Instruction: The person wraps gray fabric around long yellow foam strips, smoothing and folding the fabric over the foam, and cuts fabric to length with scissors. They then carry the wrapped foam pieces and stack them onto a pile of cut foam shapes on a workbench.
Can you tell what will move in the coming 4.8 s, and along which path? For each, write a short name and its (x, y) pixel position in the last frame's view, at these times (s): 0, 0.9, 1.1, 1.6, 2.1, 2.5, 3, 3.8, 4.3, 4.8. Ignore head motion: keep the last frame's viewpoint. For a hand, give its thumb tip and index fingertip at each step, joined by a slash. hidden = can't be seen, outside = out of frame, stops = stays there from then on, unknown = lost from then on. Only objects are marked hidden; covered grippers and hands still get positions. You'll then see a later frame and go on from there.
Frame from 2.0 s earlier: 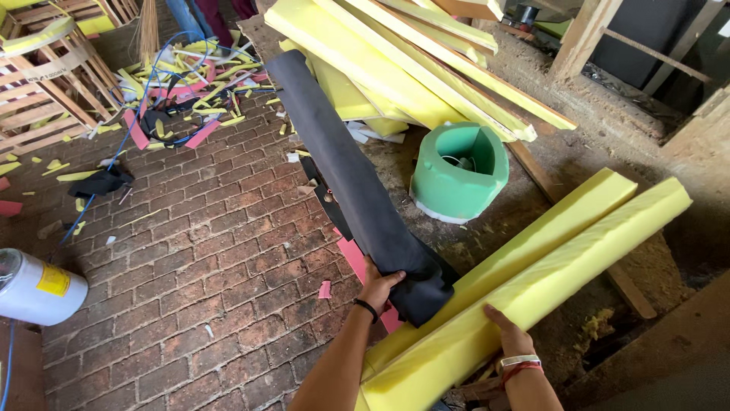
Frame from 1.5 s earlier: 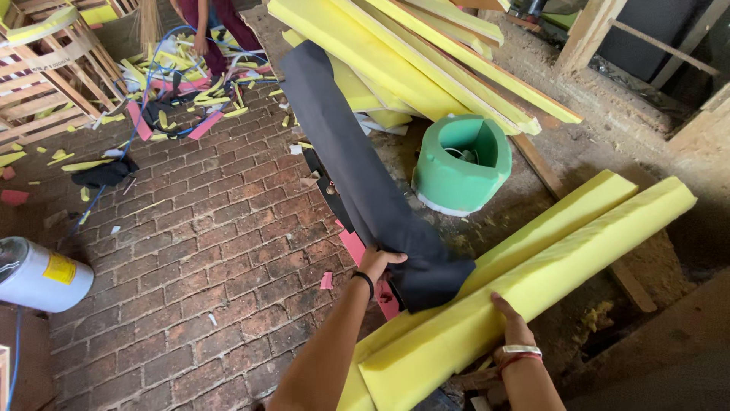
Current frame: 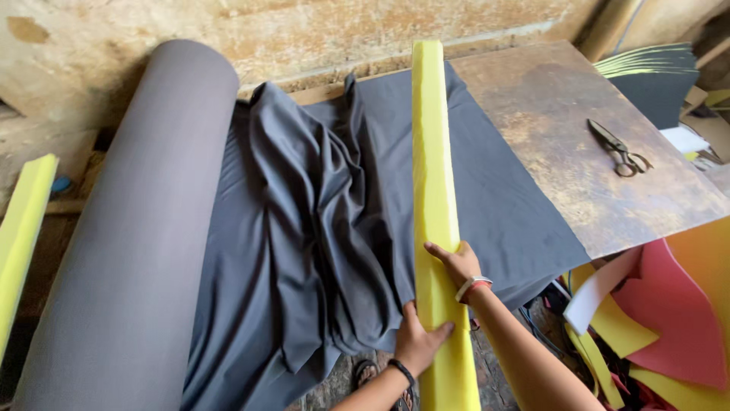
long yellow foam strip: (437, 228) (408, 72) (411, 84) (408, 75) (400, 65) (390, 40) (376, 34) (391, 24) (412, 26) (417, 36)
large gray fabric sheet: (342, 228) (342, 228) (342, 228) (340, 69) (337, 62) (336, 53) (323, 52) (336, 47) (356, 37) (348, 56)
left hand: (450, 323)/(425, 305) (418, 90)/(408, 87) (418, 106)/(409, 99) (412, 109)/(405, 101) (405, 93)/(393, 94) (414, 72)/(399, 66) (389, 54)/(367, 50) (403, 42)/(378, 35) (422, 41)/(399, 31) (432, 73)/(406, 70)
right hand: (428, 242)/(444, 249) (412, 83)/(422, 86) (423, 90)/(428, 92) (447, 103)/(449, 110) (437, 101)/(448, 106) (412, 63)/(418, 69) (390, 34)/(390, 37) (394, 2)/(399, 2) (416, 15)/(423, 15) (443, 77)/(441, 83)

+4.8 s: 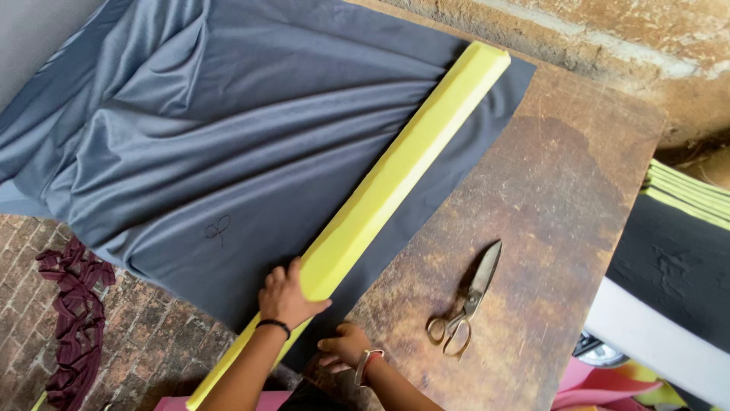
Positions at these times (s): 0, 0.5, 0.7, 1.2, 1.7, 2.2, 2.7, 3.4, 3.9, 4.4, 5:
long yellow foam strip: (359, 217) (373, 234) (410, 249) (410, 249) (410, 249) (410, 249) (410, 249) (438, 177) (424, 193) (422, 206) (438, 183)
large gray fabric sheet: (222, 154) (220, 165) (229, 171) (236, 161) (269, 147) (315, 113) (345, 104) (325, 85) (310, 104) (318, 101) (318, 101)
left hand: (326, 304)/(295, 256) (331, 304)/(323, 269) (335, 332)/(339, 310) (297, 285)/(298, 264) (314, 141)/(314, 108) (376, 35)/(379, 17) (400, 11)/(391, 15) (410, 75)/(417, 60) (401, 179)/(414, 151) (405, 170)/(418, 142) (415, 155)/(427, 128)
right hand: (316, 340)/(321, 334) (331, 356)/(337, 360) (392, 379)/(391, 385) (407, 378)/(412, 383) (458, 266)/(485, 268) (530, 127)/(564, 129) (562, 73)/(579, 69) (433, 146)/(492, 133) (418, 174)/(479, 163) (402, 227)/(448, 206) (416, 210)/(463, 190)

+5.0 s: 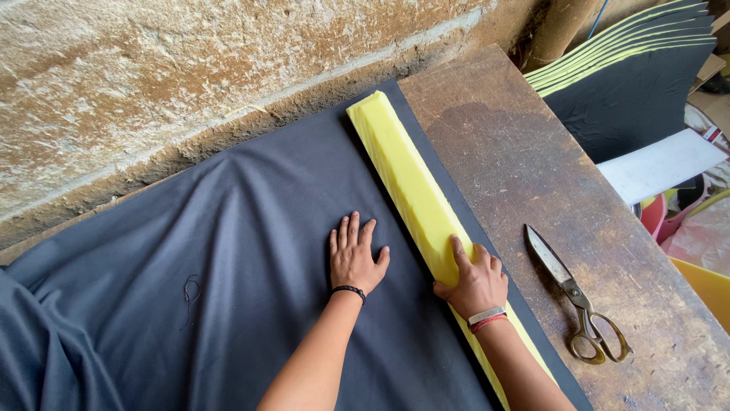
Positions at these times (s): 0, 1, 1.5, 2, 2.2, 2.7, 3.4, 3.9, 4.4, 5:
long yellow foam strip: (452, 260) (470, 302) (519, 383) (610, 356) stops
large gray fabric sheet: (251, 285) (256, 309) (271, 388) outside outside outside outside (428, 402) outside outside
large metal scissors: (575, 295) (575, 295) (575, 295) (575, 295) (575, 295) (575, 295) (575, 295) (576, 226) (562, 240) outside
left hand: (383, 248)/(369, 218) (385, 284)/(369, 252) outside outside outside outside outside outside outside outside
right hand: (438, 291)/(454, 236) outside/(547, 399) outside outside outside/(541, 399) outside outside (517, 238)/(514, 216) (541, 250)/(544, 245) outside

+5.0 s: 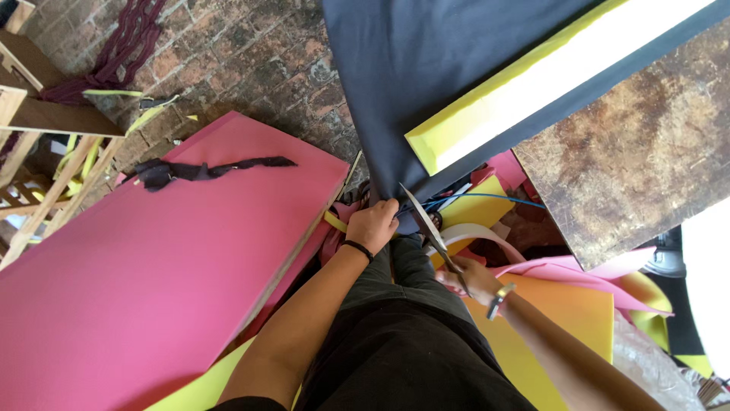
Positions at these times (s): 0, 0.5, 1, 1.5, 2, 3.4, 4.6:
large gray fabric sheet: (439, 57) (453, 50) (469, 42) (473, 46) (442, 2) outside outside
large metal scissors: (435, 237) (432, 213) (421, 186) (389, 149) (392, 135) (497, 66) outside
left hand: (394, 216)/(391, 211) (410, 220)/(406, 212) (398, 224)/(395, 219) (345, 214)/(352, 208) (332, 203)/(339, 200) (344, 194)/(347, 193) (515, 9)/outside
right hand: (434, 275)/(444, 277) (422, 248)/(431, 252) (409, 216)/(426, 226) (355, 177)/(357, 190) (354, 153)/(356, 161) (442, 79)/(430, 102) (510, 51)/(492, 84)

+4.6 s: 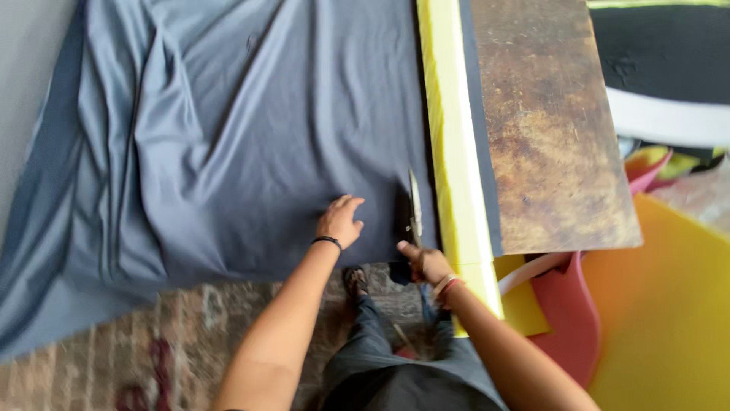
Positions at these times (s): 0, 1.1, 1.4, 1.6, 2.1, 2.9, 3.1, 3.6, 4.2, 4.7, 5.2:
large gray fabric sheet: (257, 137) (268, 126) stops
large metal scissors: (415, 226) (412, 147) (412, 128) (412, 114) (407, 86) (403, 34) (403, 28) (398, 2) outside outside (544, 88)
left hand: (365, 219)/(365, 192) (362, 181)/(356, 136) (361, 167)/(356, 115) (362, 153)/(367, 87) (378, 128)/(367, 67) (376, 114)/(367, 54) (378, 107)/(368, 46) (379, 91)/(367, 29) (381, 87)/(367, 27) (382, 86)/(369, 26) (383, 94)/(371, 30)
right hand: (394, 237)/(409, 258) (395, 177)/(409, 196) (396, 162)/(411, 182) (397, 149)/(412, 173) (394, 120)/(408, 141) (391, 73)/(409, 95) (390, 60)/(410, 82) (384, 34)/(401, 53) outside/(398, 5) outside (525, 128)/(539, 152)

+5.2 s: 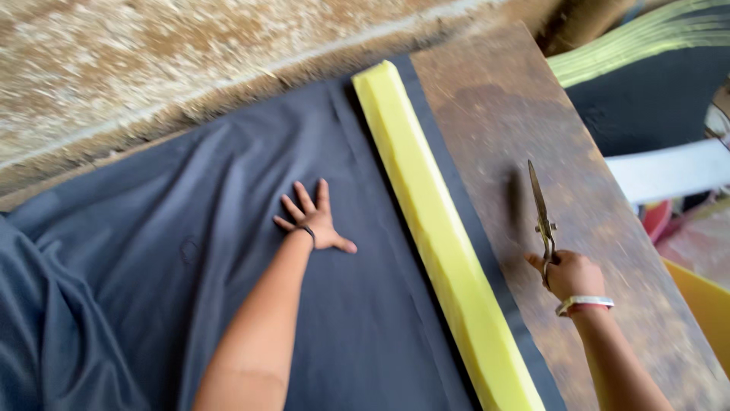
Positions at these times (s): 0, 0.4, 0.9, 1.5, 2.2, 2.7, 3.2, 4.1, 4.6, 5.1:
long yellow foam strip: (448, 245) (448, 245) (453, 287) outside (552, 353) outside (556, 399) (543, 336) (533, 334) (484, 345)
narrow gray fabric piece: (413, 251) (413, 251) (413, 251) (422, 254) (429, 42) (491, 233) (495, 243) (512, 301) (511, 309) (465, 313)
large metal scissors: (545, 226) (558, 264) stops
left hand: (354, 252)/(319, 178) (359, 266)/(352, 241) outside outside outside outside (436, 277)/(491, 299) (432, 271)/(426, 247) (455, 290)/(452, 264) (485, 375)/(474, 358)
right hand: (528, 254)/(551, 276) (532, 384)/(546, 391) outside outside outside outside (678, 362)/(650, 337) unknown

